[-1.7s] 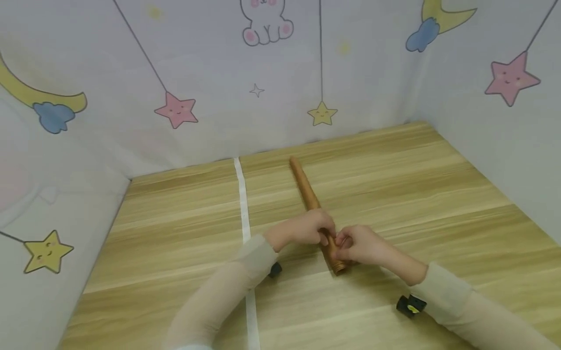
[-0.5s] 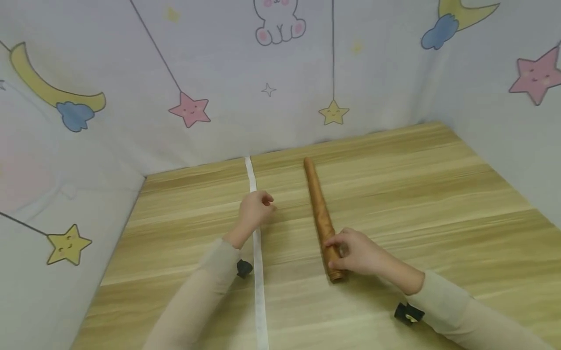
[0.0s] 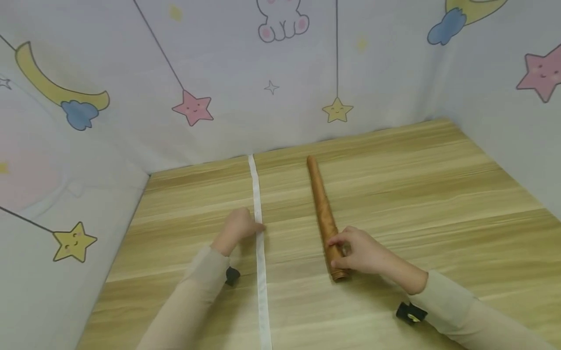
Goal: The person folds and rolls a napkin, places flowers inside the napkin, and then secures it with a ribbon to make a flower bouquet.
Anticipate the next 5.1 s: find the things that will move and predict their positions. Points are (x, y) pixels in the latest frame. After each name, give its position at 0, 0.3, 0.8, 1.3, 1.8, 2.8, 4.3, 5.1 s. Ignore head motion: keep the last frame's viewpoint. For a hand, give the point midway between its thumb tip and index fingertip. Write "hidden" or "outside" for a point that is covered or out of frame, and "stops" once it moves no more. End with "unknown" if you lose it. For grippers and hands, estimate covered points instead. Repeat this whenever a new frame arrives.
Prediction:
white ribbon: (260, 242) (258, 239) (256, 237) (262, 234) (275, 229) (294, 232) (299, 242) (302, 219)
left hand: (254, 227) (253, 228) (252, 219) (260, 210) (273, 206) (299, 210) (312, 225) (304, 219)
right hand: (323, 253) (324, 253) (324, 252) (324, 254) (324, 252) (325, 215) (318, 223) (326, 215)

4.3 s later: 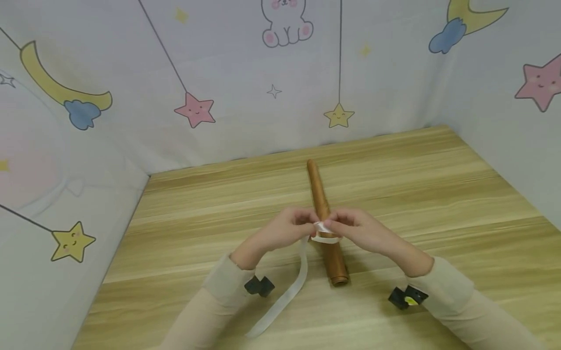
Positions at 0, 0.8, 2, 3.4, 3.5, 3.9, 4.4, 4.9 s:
white ribbon: (305, 243) (310, 220) (317, 187) (305, 150) (305, 150) (306, 153) (307, 156) (306, 162)
left hand: (313, 228) (305, 222) (273, 194) (274, 158) (275, 157) (277, 162) (278, 166) (276, 170)
right hand: (319, 226) (327, 218) (349, 182) (328, 151) (327, 151) (326, 153) (329, 157) (331, 163)

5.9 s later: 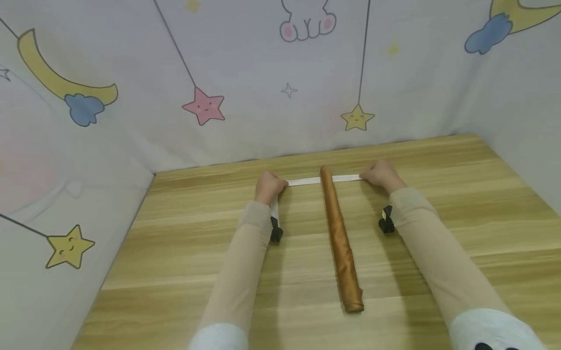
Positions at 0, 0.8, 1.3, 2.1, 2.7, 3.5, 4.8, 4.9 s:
white ribbon: (319, 180) (322, 190) (324, 201) (326, 213) (327, 219) (326, 220) (329, 212) (329, 212)
left hand: (277, 186) (279, 195) (281, 205) (282, 219) (283, 224) (284, 212) (325, 200) (327, 199)
right hand: (357, 177) (362, 187) (365, 196) (371, 208) (373, 213) (379, 212) (344, 196) (342, 196)

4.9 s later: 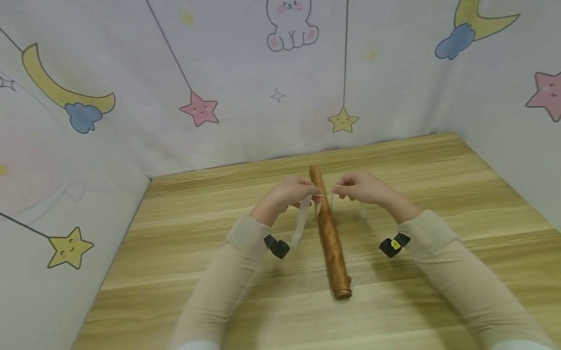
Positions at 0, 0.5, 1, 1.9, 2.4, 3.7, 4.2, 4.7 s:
right hand: (329, 191) (323, 192) (320, 199) stops

